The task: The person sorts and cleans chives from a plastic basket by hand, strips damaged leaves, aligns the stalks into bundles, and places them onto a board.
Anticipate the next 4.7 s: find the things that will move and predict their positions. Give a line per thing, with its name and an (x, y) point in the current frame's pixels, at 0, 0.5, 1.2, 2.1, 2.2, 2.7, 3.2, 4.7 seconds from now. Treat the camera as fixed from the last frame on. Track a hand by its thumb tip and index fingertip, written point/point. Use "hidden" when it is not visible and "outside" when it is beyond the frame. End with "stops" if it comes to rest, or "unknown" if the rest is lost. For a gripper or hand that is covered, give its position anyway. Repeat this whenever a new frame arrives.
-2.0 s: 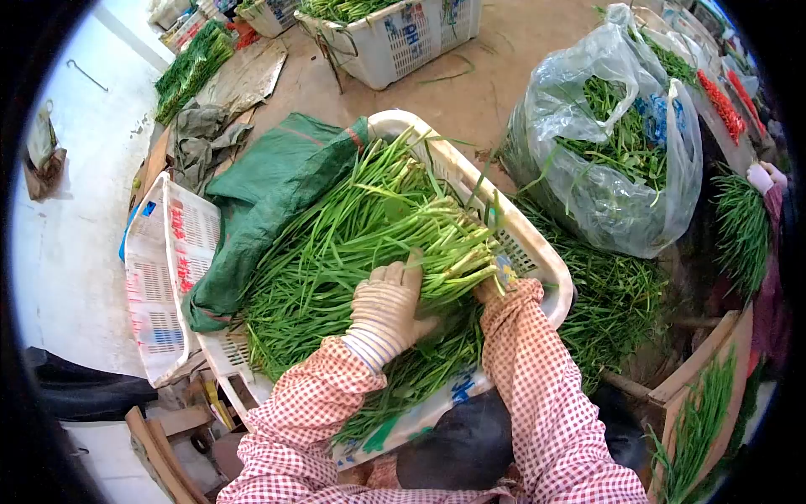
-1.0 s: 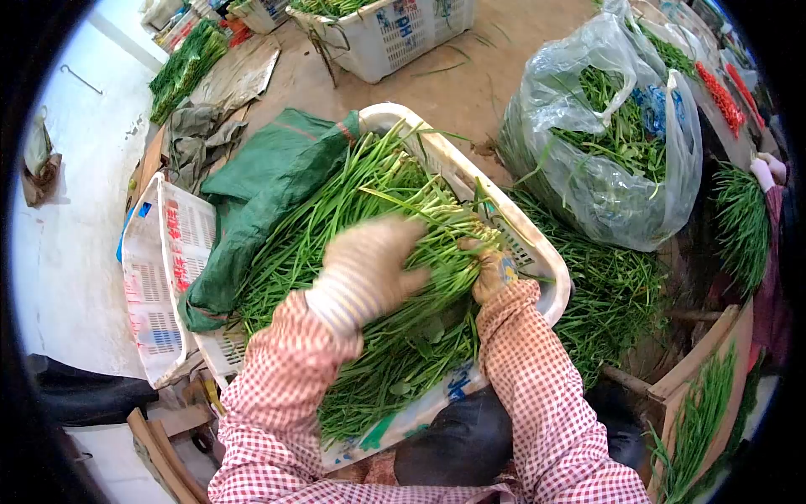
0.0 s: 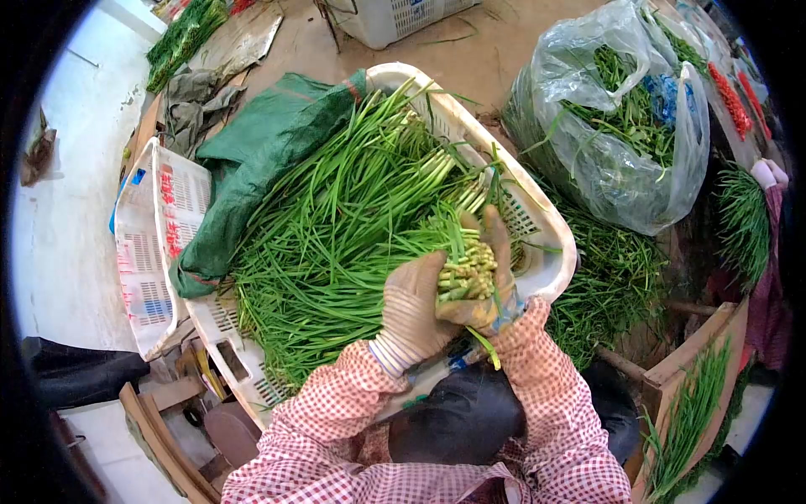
bunch of green chives: (441, 267) (448, 271) (421, 327) (428, 415) (486, 443) (726, 337) (708, 373) hidden
left hand: (463, 315)/(441, 253) (454, 309)/(431, 231) (446, 322)/(451, 274) (404, 302)/(449, 270) (418, 283)/(446, 267) (404, 303)/(446, 268) outside/(631, 491) outside/(699, 437)
right hand: (445, 319)/(488, 212) (440, 275)/(456, 235) (420, 317)/(419, 276) (459, 446)/(475, 415) (542, 451)/(581, 411) unknown

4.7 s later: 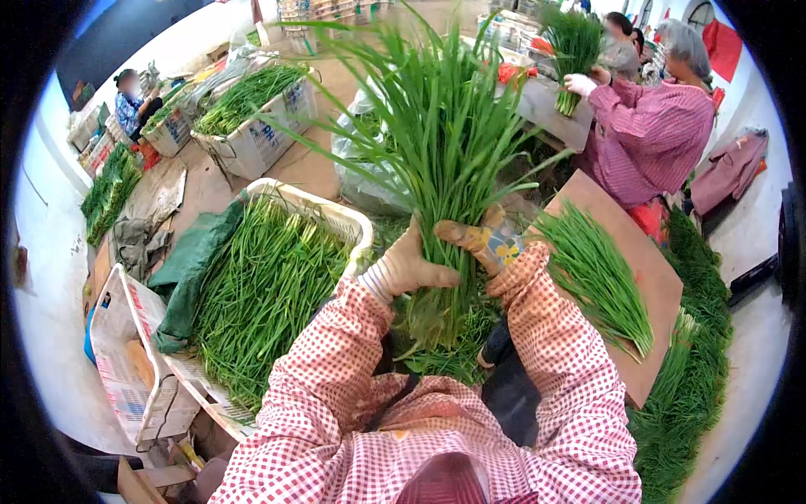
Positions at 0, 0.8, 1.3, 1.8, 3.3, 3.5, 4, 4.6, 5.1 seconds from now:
bunch of green chives: (441, 176) (418, 236) (401, 263) (398, 301) (403, 363) (402, 364) (416, 375) (417, 369) (418, 381)
left hand: (458, 277)/(444, 208) (429, 265)/(453, 264) (409, 299)/(417, 304) (407, 313)/(416, 298) (403, 427)/(410, 385) (397, 425)/(399, 386) (401, 430)/(387, 389) (406, 423)/(382, 376) (383, 430)/(402, 397)
right hand: (434, 237)/(440, 189) (466, 251)/(441, 230) (462, 249)/(437, 233) (420, 392)/(413, 348) (427, 315)/(428, 301) (448, 276)/(454, 255) (428, 251)/(425, 256) (423, 309)/(424, 306) (416, 319)/(389, 326)

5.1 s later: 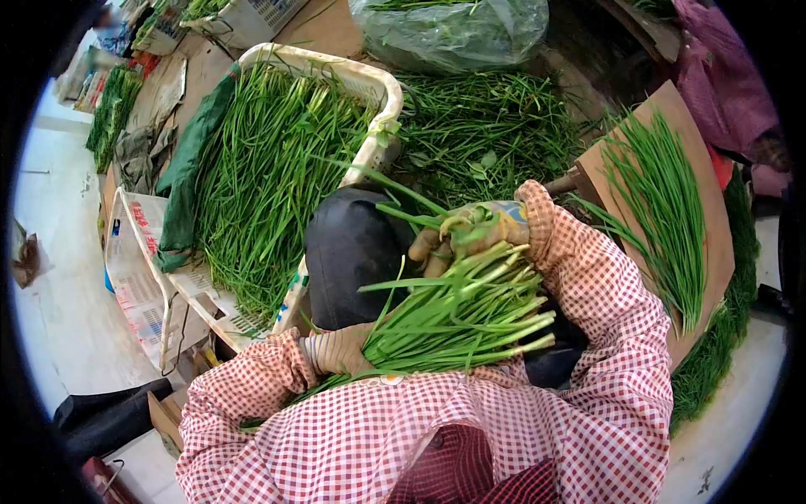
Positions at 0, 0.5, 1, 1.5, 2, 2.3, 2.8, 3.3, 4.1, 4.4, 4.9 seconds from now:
bunch of green chives: (447, 319) (451, 330) (425, 293) (416, 297) (414, 295) (410, 293) (388, 285) (383, 285) (380, 288) (348, 271) (472, 310)
left hand: (395, 384)/(424, 333) (425, 360)/(448, 321) (396, 377)/(402, 313) (388, 373)/(388, 319) (374, 340)/(390, 317) (379, 356)/(382, 321) (372, 368)/(365, 325) (374, 368)/(360, 321) (369, 381)/(362, 325) (358, 378)/(347, 320) (394, 374)/(402, 304)
right hand: (457, 248)/(416, 246) (462, 270)/(454, 242) (502, 230)/(492, 197) (485, 210)/(496, 200) (437, 249)/(441, 212) (486, 197)/(489, 199) (463, 195)/(459, 195) (460, 253)/(465, 217) (502, 184)/(504, 180) (519, 226)/(488, 205) (557, 209)/(506, 199)

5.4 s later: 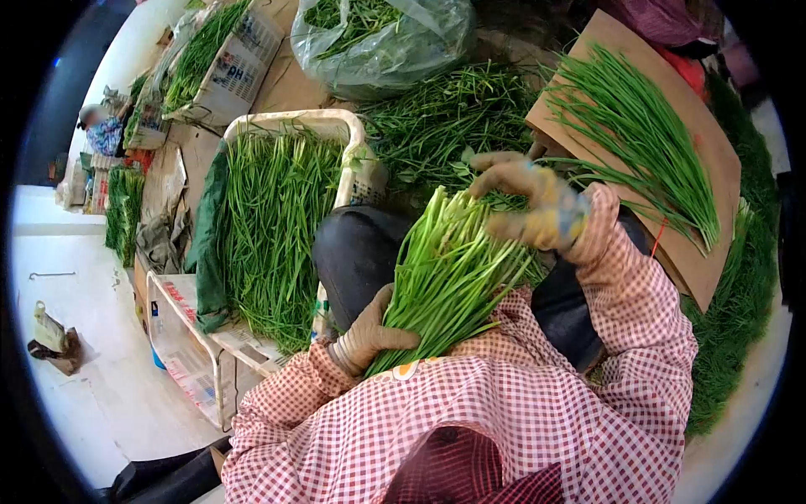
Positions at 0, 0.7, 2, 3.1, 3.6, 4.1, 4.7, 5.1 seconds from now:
bunch of green chives: (447, 280) (440, 283) (454, 266) (433, 275) (441, 270) (440, 270) (433, 266) (433, 264)
left hand: (419, 343)/(417, 286) (432, 329)/(413, 285) (432, 304)/(419, 281) (427, 331)/(397, 290) (422, 330)/(399, 289) (421, 329)/(393, 290) (418, 320)/(389, 287) (416, 346)/(378, 275)
right hand: (492, 221)/(481, 183) (449, 262)/(446, 209) (445, 199)/(429, 173) (466, 266)/(461, 235) (472, 178)/(472, 165) (482, 178)/(488, 172) (497, 188)/(505, 176) (504, 164)/(430, 177)

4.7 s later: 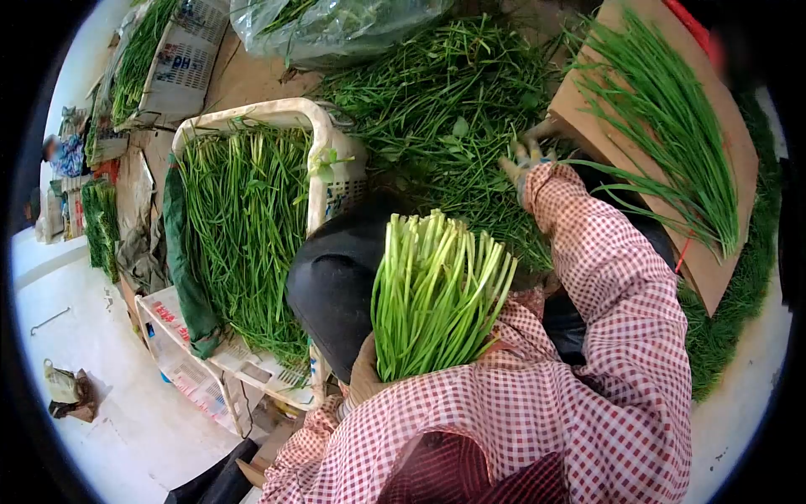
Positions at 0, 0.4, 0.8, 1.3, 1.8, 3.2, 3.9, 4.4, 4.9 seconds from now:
bunch of green chives: (435, 300) (440, 337) (455, 383) (427, 365) (469, 419) (227, 225) (291, 180) (319, 167) (335, 157)
left hand: (424, 374)/(386, 323) (426, 407)/(374, 339) (407, 436)/(394, 334) (472, 373)/(392, 284) (491, 426)/(479, 393) (359, 230)/(375, 197) (398, 197)/(402, 173) (422, 200)/(431, 164) (397, 213)/(408, 166)
right hand: (501, 176)/(508, 158) (540, 213)/(431, 226) (554, 230)/(465, 249) (555, 279)/(461, 249) (621, 323)/(605, 219) (325, 262)/(323, 221) (411, 252)/(406, 176) (439, 212)/(411, 128) (465, 217)/(448, 161)

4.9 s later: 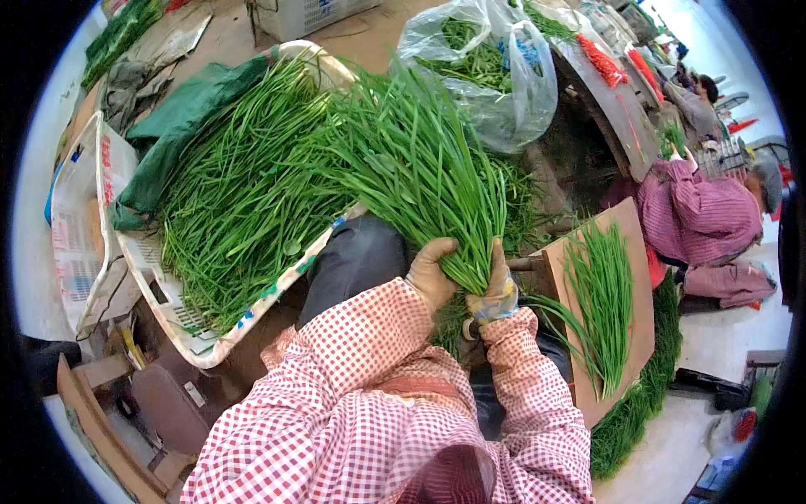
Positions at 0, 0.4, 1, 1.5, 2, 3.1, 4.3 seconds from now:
bunch of green chives: (428, 183) (464, 169) (467, 219) (478, 220) (376, 257) (331, 280) (337, 254)
left hand: (451, 244)/(468, 224) (464, 242)/(472, 235) (474, 315)/(466, 283) (426, 348)/(449, 305) (322, 396)/(333, 340) (294, 390)/(315, 350) (292, 373)/(302, 337)
right hand: (464, 278)/(492, 237) (459, 287)/(488, 256) (481, 281)/(473, 255) (467, 350)/(485, 274) (443, 316)/(419, 299) (390, 254)/(393, 235) (520, 242)/(513, 235)

